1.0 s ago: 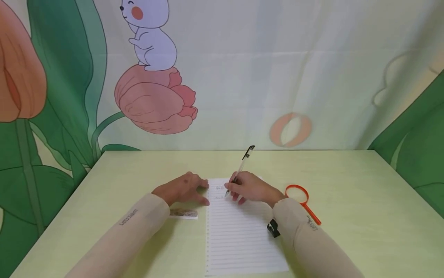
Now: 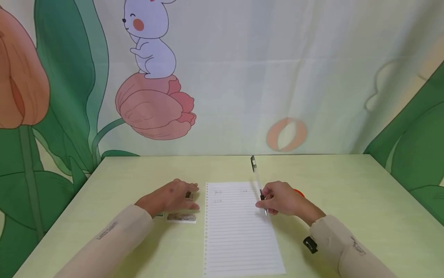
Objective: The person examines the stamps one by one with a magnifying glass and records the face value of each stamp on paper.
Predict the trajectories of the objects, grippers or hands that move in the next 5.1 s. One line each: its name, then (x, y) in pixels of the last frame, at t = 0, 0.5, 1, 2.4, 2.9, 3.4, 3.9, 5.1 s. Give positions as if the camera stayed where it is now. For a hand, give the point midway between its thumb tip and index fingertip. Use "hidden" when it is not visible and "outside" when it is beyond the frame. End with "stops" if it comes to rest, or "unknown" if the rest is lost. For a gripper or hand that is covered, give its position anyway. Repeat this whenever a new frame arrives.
black and clear pen: (259, 185) (267, 194) (273, 205) (279, 214) stops
red magnifying glass: (299, 195) (299, 195) (299, 195) (299, 195) (299, 195) (299, 195) (297, 206) (282, 194)
left hand: (201, 194) (199, 197) (196, 201) (184, 207) (178, 215) (180, 212) stops
right hand: (258, 199) (266, 207) (272, 215) (280, 222) (291, 216) (304, 213) (302, 216) (291, 208)

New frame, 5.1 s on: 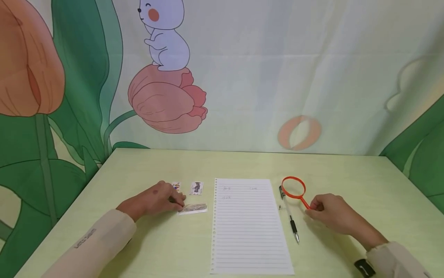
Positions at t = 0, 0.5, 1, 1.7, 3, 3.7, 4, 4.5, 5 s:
red magnifying glass: (299, 195) (281, 192) (261, 197) (240, 203) (206, 218) (195, 222) stops
right hand: (302, 208) (286, 206) (271, 208) (256, 210) (227, 217) (215, 219) stops

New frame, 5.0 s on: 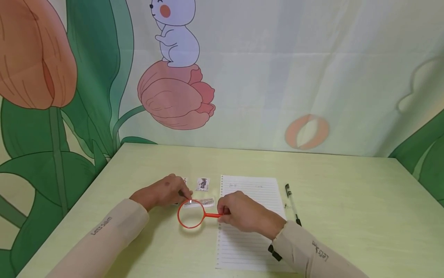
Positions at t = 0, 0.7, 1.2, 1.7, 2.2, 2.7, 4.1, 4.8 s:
red magnifying glass: (201, 215) (215, 207) (238, 202) (256, 202) (274, 202) (289, 202) (322, 205) (322, 207)
right hand: (220, 214) (233, 208) (253, 206) (268, 208) (283, 209) (295, 209) (321, 215) (319, 220)

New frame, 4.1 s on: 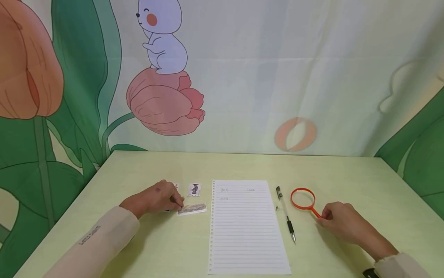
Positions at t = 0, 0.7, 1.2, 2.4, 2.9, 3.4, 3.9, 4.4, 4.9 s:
black and clear pen: (286, 214) (286, 214) (286, 214) (284, 212) (278, 198) (273, 182) (268, 171) (267, 167) (268, 167)
left hand: (185, 204) (189, 198) (201, 191) (217, 189) stops
right hand: (311, 215) (309, 220) (304, 217) (285, 223) (278, 210) (267, 197) (258, 189) (252, 184) (249, 179)

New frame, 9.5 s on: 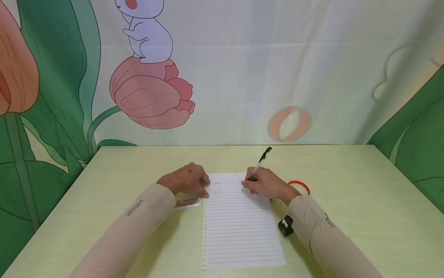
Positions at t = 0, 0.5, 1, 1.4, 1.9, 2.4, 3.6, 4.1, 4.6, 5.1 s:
black and clear pen: (256, 168) (258, 166) (260, 169) (259, 169) (260, 169) (261, 169) (264, 169) (263, 169) (264, 169) (265, 165)

